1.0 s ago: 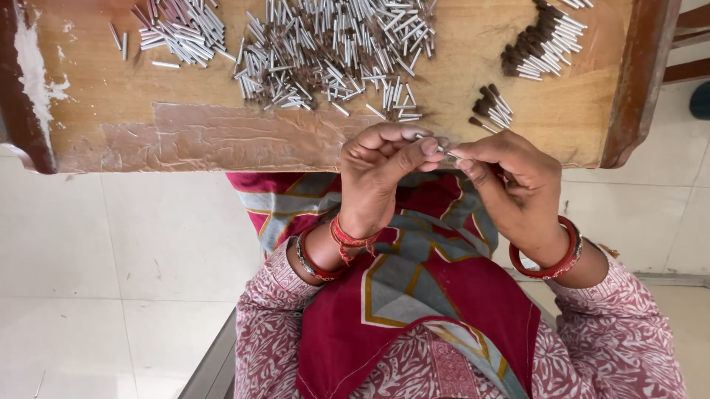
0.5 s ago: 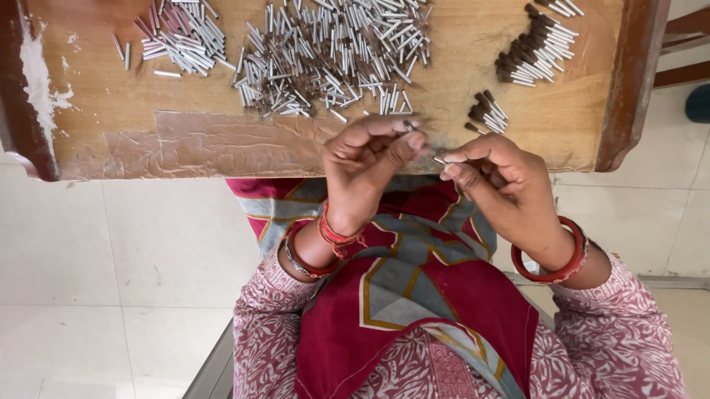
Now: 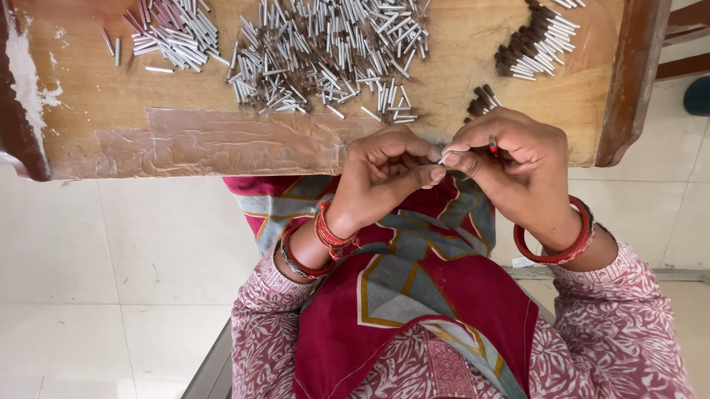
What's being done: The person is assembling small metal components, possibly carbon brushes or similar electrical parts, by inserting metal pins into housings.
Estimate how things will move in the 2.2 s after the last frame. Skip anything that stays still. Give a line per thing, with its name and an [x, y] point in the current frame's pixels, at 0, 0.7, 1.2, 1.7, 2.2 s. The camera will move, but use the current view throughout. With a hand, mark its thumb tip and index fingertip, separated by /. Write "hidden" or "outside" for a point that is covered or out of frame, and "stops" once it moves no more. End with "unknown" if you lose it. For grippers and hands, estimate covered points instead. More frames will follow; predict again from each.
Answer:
small metal tube with brown bristles: [443, 157] [488, 129] [522, 108] stops
red-handled pin tool: [493, 145] [518, 115] [522, 122] [466, 106] hidden
small silver metal tube: [406, 116] [406, 116] [423, 113] [436, 154] [431, 139]
left hand: [436, 170]/[438, 159] [431, 209]/[438, 193] [398, 134]/[381, 109] [427, 160]/[425, 148] [419, 145]/[415, 132]
right hand: [451, 158]/[456, 152] [489, 129]/[501, 116] [424, 130]/[434, 119] [463, 112]/[433, 84] [453, 152]/[449, 140]

